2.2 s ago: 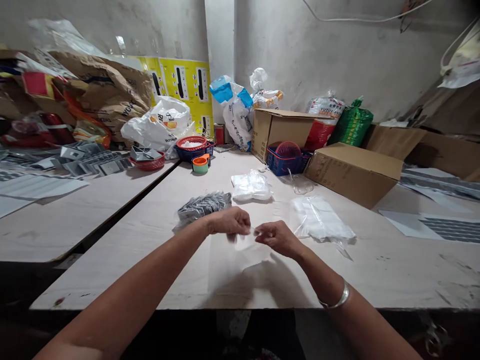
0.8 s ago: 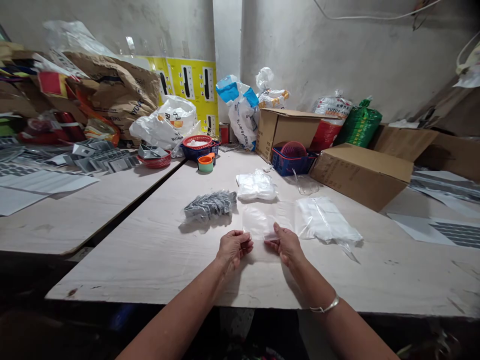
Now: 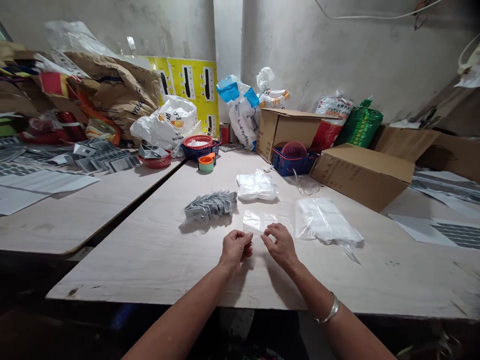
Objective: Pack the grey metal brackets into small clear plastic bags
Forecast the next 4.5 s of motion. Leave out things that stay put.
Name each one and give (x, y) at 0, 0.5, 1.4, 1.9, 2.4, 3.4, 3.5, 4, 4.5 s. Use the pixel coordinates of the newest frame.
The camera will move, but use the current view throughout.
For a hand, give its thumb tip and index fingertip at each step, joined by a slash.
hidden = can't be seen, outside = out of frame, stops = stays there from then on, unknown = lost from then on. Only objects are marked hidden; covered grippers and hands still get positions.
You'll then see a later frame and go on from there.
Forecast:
small clear plastic bag: (260, 233) (259, 232) (252, 231) (250, 233) (249, 234) (251, 232) stops
left hand: (255, 232)/(246, 238) (243, 238)/(245, 239) (241, 239)/(240, 238) (231, 242)/(235, 237) unknown
right hand: (265, 234)/(264, 236) (263, 237)/(259, 237) (266, 246)/(255, 241) (268, 246)/(257, 246) (267, 245)/(258, 237) (267, 246)/(261, 241) stops

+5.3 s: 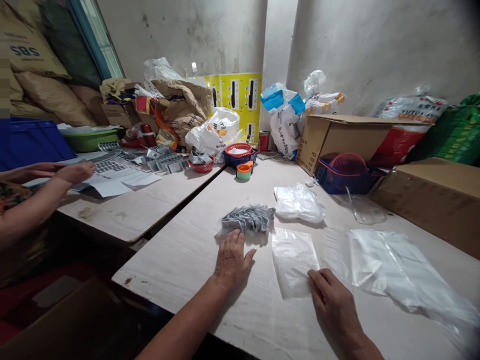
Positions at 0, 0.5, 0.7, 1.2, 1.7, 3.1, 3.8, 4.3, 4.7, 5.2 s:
left hand: (251, 249)/(245, 234) (247, 243)/(243, 242) (240, 236)/(239, 240) (236, 232)/(237, 234) (235, 233)/(238, 234) unknown

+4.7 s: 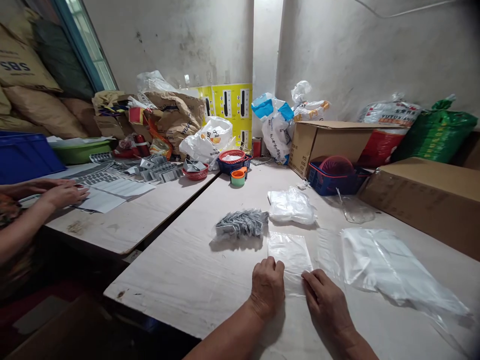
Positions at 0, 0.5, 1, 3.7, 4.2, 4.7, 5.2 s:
small clear plastic bag: (289, 261) (290, 260) (292, 259) (291, 259) (294, 261) (297, 255) (316, 269)
grey metal bracket: hidden hidden hidden (170, 203) (281, 309) (286, 287) (291, 275)
left hand: (276, 274)/(281, 274) (273, 272)/(278, 273) (273, 265)/(279, 270) (170, 206)/(166, 209) (272, 289)/(260, 302) (279, 274)/(278, 283) (282, 266)/(284, 276)
right hand: (306, 282)/(302, 277) (309, 285)/(299, 274) (309, 283)/(299, 273) (303, 284)/(299, 265) (305, 283)/(299, 264) (306, 286)/(295, 269) (303, 292)/(295, 277)

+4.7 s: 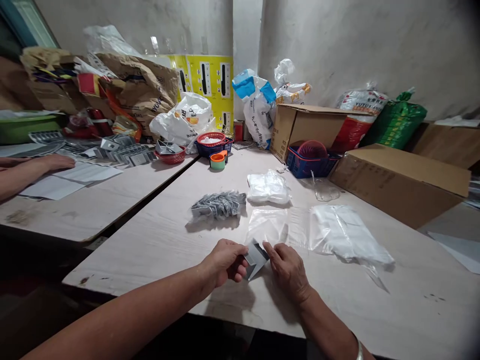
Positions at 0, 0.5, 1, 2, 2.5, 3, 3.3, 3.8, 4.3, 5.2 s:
small clear plastic bag: (268, 231) (282, 241) (286, 249) (258, 257) (257, 268) (257, 272) (261, 274) (259, 273) (251, 274) (252, 271)
grey metal bracket: (255, 258) (259, 248) (268, 257) (261, 263) (260, 271) (257, 275) (259, 270) (251, 271) (250, 275) (252, 269)
left hand: (249, 248)/(247, 255) (253, 241)/(253, 249) (265, 249)/(263, 261) (249, 257)/(252, 254) (248, 262)/(258, 263) (248, 268)/(248, 266) (248, 264)/(248, 270) (253, 274)/(251, 254) (243, 259)/(246, 261) (246, 278)/(254, 279)
right hand: (273, 256)/(265, 242) (270, 261)/(264, 249) (270, 269)/(262, 261) (267, 272)/(260, 261) (274, 278)/(270, 260) (275, 274)/(270, 275) (279, 273)/(278, 281) (270, 291)/(275, 270) (268, 269)/(264, 271) (264, 282)/(250, 273)

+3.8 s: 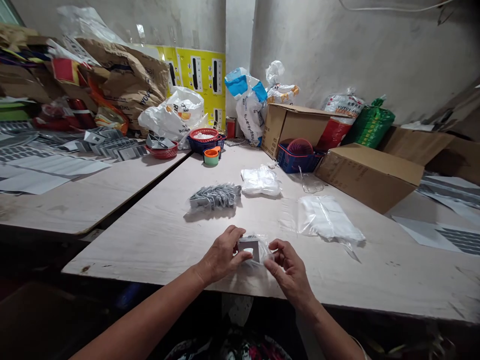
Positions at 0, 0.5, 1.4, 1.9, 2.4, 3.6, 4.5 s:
small clear plastic bag: (257, 250) (250, 250) (251, 249) (244, 243) (242, 230) (229, 201) hidden
grey metal bracket: (250, 249) (249, 251) (251, 247) (245, 241) (242, 229) (229, 201) hidden
left hand: (251, 252)/(249, 235) (243, 239)/(245, 241) (245, 255)/(253, 255) (245, 252)/(251, 253) (241, 242)/(240, 226) (230, 191)/(225, 189) (252, 196)/(247, 186)
right hand: (267, 262)/(270, 246) (265, 245)/(261, 247) (262, 256)/(249, 249) (255, 242)/(249, 233) (251, 231)/(250, 233) (224, 210)/(232, 194) (285, 226)/(281, 225)

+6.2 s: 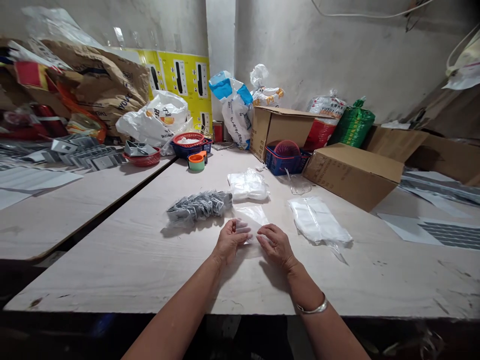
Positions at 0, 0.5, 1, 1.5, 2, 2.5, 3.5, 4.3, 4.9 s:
small clear plastic bag: (251, 226) (251, 225) (251, 224) (260, 239) (260, 235) (254, 240) (253, 234) (252, 232) (252, 229)
left hand: (251, 234)/(242, 222) (249, 233)/(239, 219) (248, 227)/(241, 222) (256, 245)/(240, 212) (251, 231)/(247, 237) (252, 235)/(244, 232) (250, 227)/(241, 227) (254, 237)/(240, 218) (240, 234)/(241, 235)
right hand: (260, 237)/(257, 234) (254, 245)/(254, 236) (262, 236)/(258, 237) (273, 237)/(269, 239) (305, 214)/(292, 213) (265, 234)/(265, 232) (258, 243)/(260, 236) (265, 231)/(264, 233) (264, 233)/(264, 231)

